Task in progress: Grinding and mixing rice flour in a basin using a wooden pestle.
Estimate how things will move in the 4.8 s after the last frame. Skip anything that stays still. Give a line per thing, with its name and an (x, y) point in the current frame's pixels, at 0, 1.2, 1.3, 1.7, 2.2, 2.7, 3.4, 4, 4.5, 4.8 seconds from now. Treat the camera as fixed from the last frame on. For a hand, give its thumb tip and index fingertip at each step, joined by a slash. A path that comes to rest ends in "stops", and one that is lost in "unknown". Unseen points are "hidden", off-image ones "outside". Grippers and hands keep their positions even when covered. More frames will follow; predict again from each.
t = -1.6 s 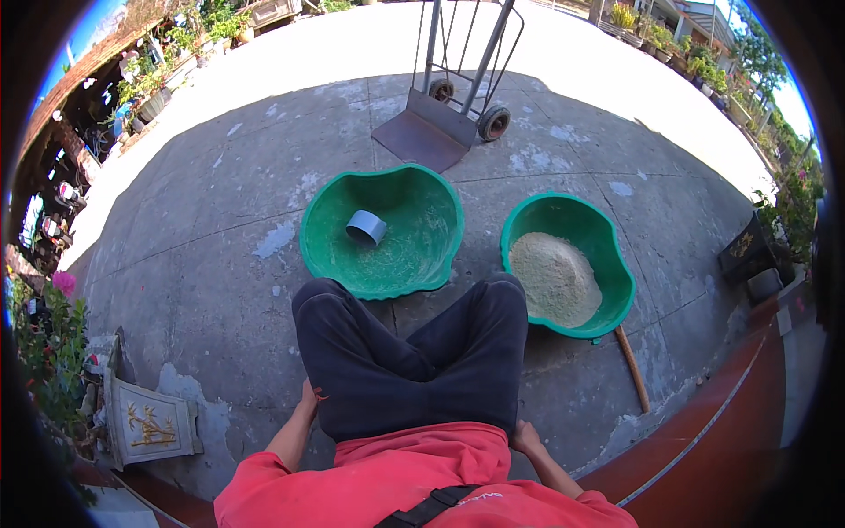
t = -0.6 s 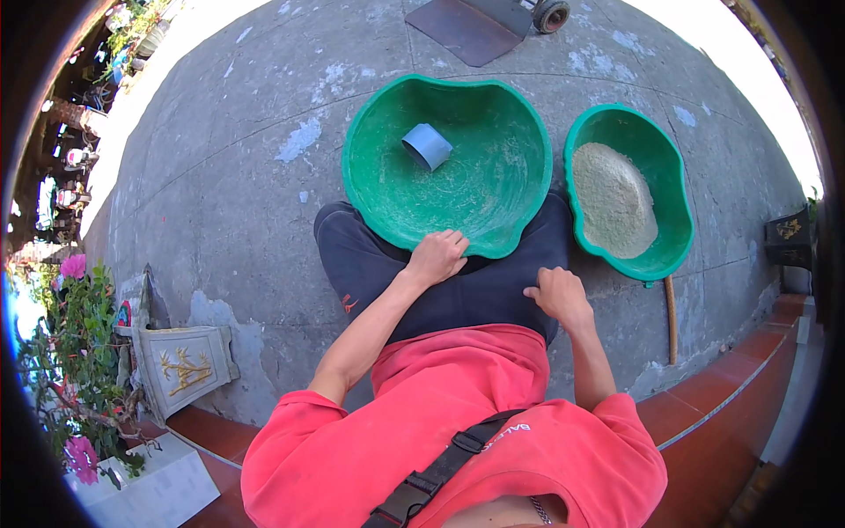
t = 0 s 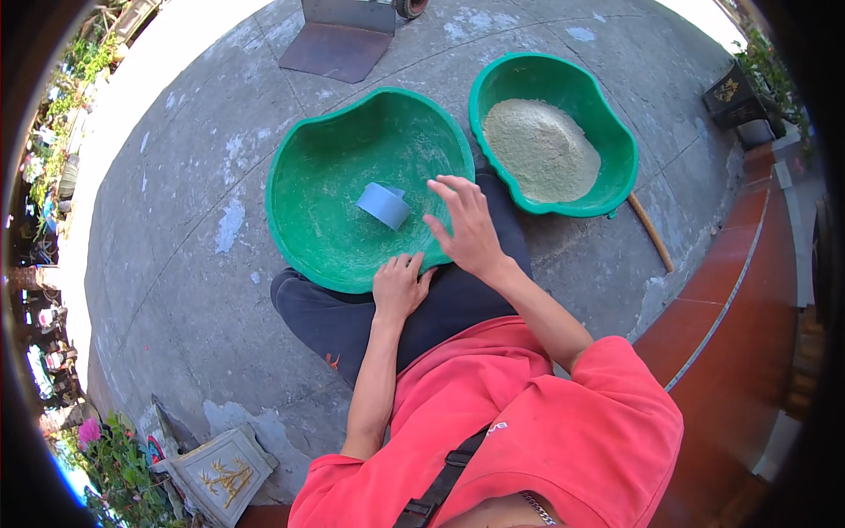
empty green plastic basin: (370, 190) (241, 197) (228, 212) (228, 253) (222, 276) (235, 286) stops
green basin of rice flour: (552, 136) (405, 160) (393, 178) (395, 190) (388, 186) stops
wooden pestle stick: (652, 232) (652, 232) (652, 232) (652, 232) (644, 219) (624, 223) (461, 178) (302, 310) (358, 252) (340, 273)
blue-grey plastic cup: (384, 206) (271, 189) (257, 205) (253, 238) (245, 256) (251, 265) stops
left hand: (430, 271)/(418, 256) (293, 223)/(272, 220) (280, 240)/(260, 237) (282, 255)/(263, 258) (273, 257)/(257, 275) (271, 262)/(259, 265) (292, 262)/(288, 259) (251, 331)/(267, 328) (318, 230)/(330, 244) (343, 220)/(356, 241)
right hand: (433, 220)/(439, 182) (471, 199)/(483, 188) (463, 216)/(476, 203) (473, 232)/(484, 212) (613, 211)/(631, 197) (615, 206)/(619, 193) (494, 180)/(507, 167) (357, 252)/(357, 243) (394, 226)/(391, 206) (354, 232)/(360, 222)

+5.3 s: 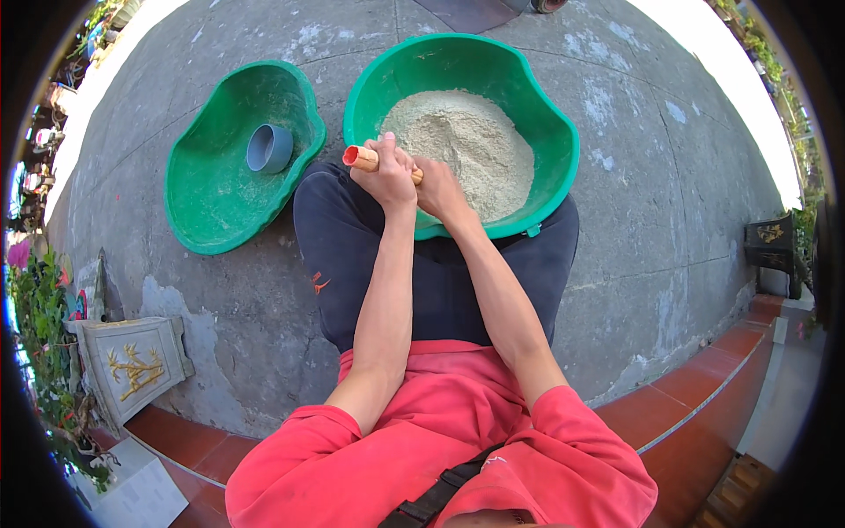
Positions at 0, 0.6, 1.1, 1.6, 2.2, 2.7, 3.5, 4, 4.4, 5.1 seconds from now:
wooden pestle stick: (403, 169) (418, 122) (425, 143) (362, 131) (332, 132) (404, 134) (340, 143) (433, 144) (447, 169) (357, 142)
left hand: (386, 131)/(385, 153) (420, 123)/(427, 137) (423, 108)/(418, 138) (374, 124)/(379, 143) (378, 104)/(377, 133) (403, 122)/(410, 141) (388, 111)/(378, 144) (428, 132)/(431, 152) (490, 138)/(464, 177) (418, 123)/(421, 150)
right hand: (399, 177)/(411, 174) (426, 137)/(428, 129) (440, 161)/(443, 158) (382, 143)/(385, 136) (386, 174)/(397, 166) (420, 140)/(422, 135) (370, 170)/(377, 160) (443, 145)/(442, 136) (452, 177)/(454, 167) (414, 126)/(399, 118)

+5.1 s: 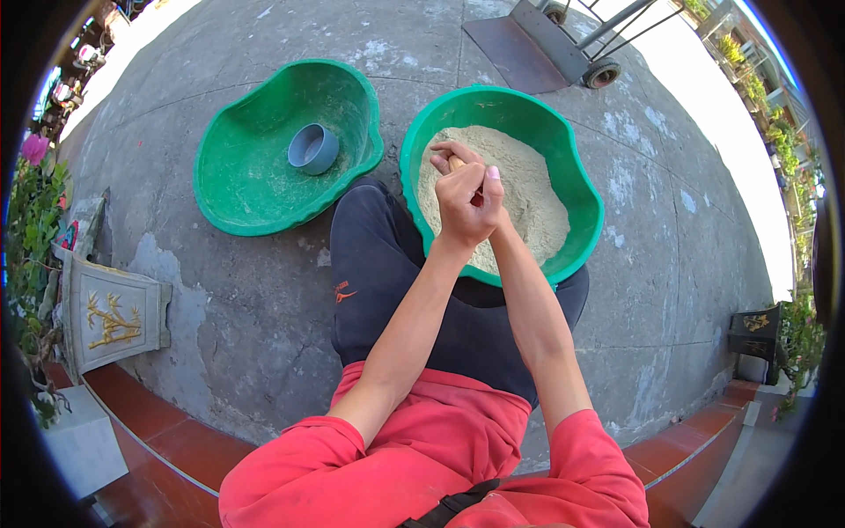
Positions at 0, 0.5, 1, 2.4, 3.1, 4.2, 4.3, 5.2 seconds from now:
wooden pestle stick: (461, 172) (437, 203) (484, 201) (508, 228) (468, 216) (477, 219) (485, 217) (486, 219)
left hand: (486, 169)/(480, 193) (394, 142)/(407, 169) (514, 182)/(495, 207) (592, 258)/(563, 269) (472, 172)/(475, 204) (501, 188)/(500, 222) (505, 185)/(502, 219) (492, 172)/(475, 215)
right hand: (476, 169)/(463, 158) (443, 210)/(445, 204) (465, 211)/(469, 217) (487, 203)/(483, 202) (455, 214)/(465, 212) (472, 209)/(478, 219) (473, 206)/(479, 215) (438, 205)/(439, 205)

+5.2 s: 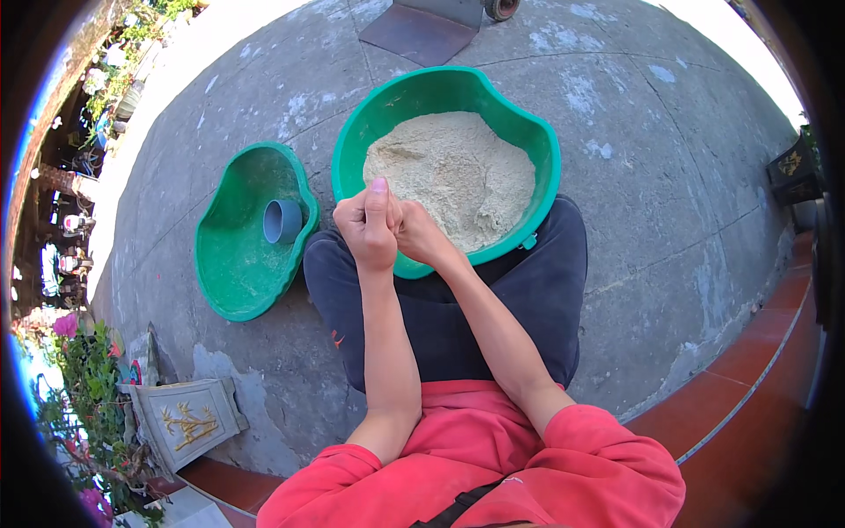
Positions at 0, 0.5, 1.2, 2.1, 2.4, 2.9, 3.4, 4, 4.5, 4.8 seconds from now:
wooden pestle stick: (412, 218) (408, 221) (425, 196) (402, 233) (401, 215) (402, 202) (403, 191) (414, 221) (427, 176) (406, 170)
left hand: (373, 181)/(385, 226) (402, 189)/(417, 232) (434, 197)/(440, 226) (398, 195)/(407, 223) (400, 180)/(409, 207) (409, 187)/(420, 214) (366, 181)/(392, 207) (331, 196)/(349, 218) (384, 178)/(407, 204) (382, 178)/(400, 198)
right hand: (373, 226)/(377, 224) (399, 208)/(405, 203) (413, 213)/(414, 212) (381, 223)/(372, 217) (393, 212)/(392, 214) (410, 228)/(413, 224) (402, 200)/(402, 190) (430, 233)/(438, 225) (435, 181)/(436, 172) (400, 172)/(406, 168)

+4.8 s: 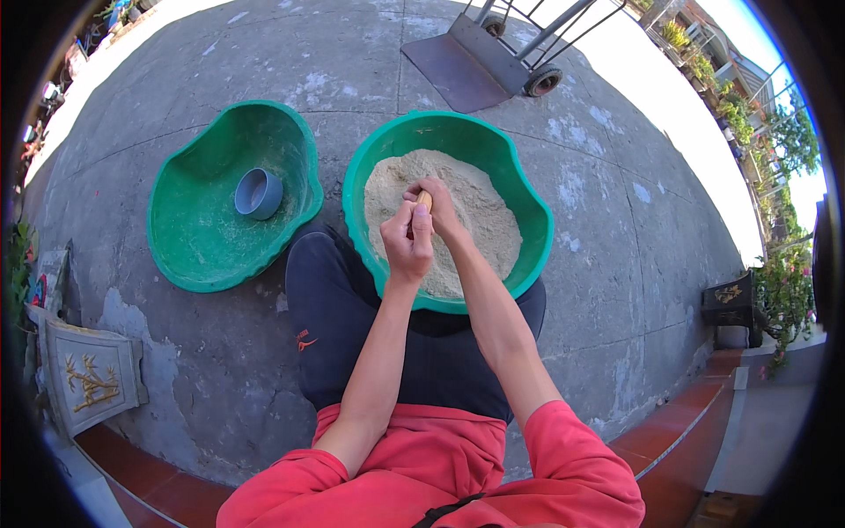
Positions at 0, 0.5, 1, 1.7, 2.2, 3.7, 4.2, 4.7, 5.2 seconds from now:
wooden pestle stick: (424, 202) (414, 245) (388, 205) (391, 244) (380, 223) (405, 239) (383, 207) (365, 244) hidden
left hand: (417, 205)/(422, 229) (349, 187)/(362, 218) (365, 196)/(378, 224) (337, 182)/(357, 211) (334, 199)/(363, 224) (375, 182)/(394, 212) (356, 191)/(376, 215) (314, 194)/(334, 212) (342, 209)/(369, 231)
right hand: (406, 198)/(412, 196) (418, 261)/(434, 253) (380, 211)/(384, 202) (401, 254)/(408, 253) (377, 223)/(385, 218) (405, 249)/(410, 241) (363, 212)/(370, 202) (370, 246)/(377, 241) (342, 214)/(360, 209)

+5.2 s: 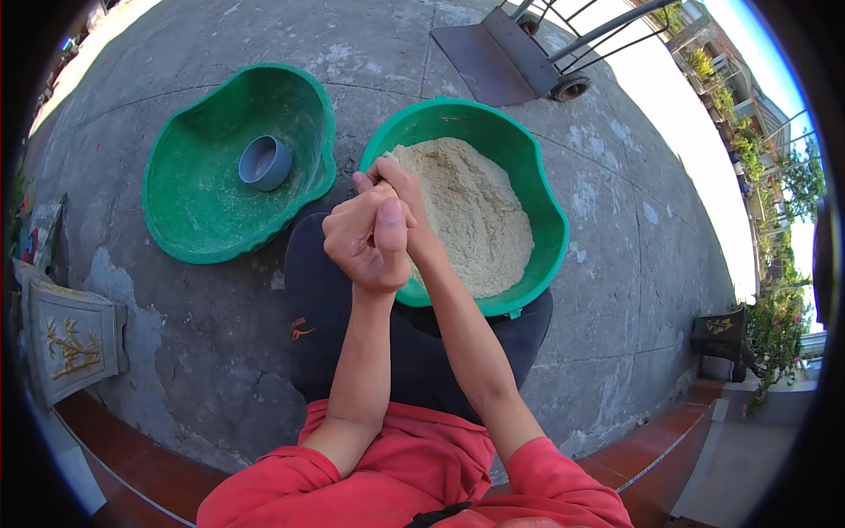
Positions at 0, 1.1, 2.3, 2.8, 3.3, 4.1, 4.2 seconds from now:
wooden pestle stick: hidden (376, 228) hidden hidden (444, 247) (472, 261) (471, 258)
left hand: (371, 192)/(395, 219) (326, 157)/(357, 190) (449, 220)/(447, 243) (477, 217)/(480, 249) (442, 218)/(444, 239) (492, 225)/(494, 252) (482, 218)/(489, 248)
right hand: (358, 194)/(377, 191) (359, 227)/(369, 223) (419, 227)/(432, 227) (423, 270)/(426, 262) (424, 236)/(427, 229) (440, 262)/(443, 252) (439, 260)/(443, 251)

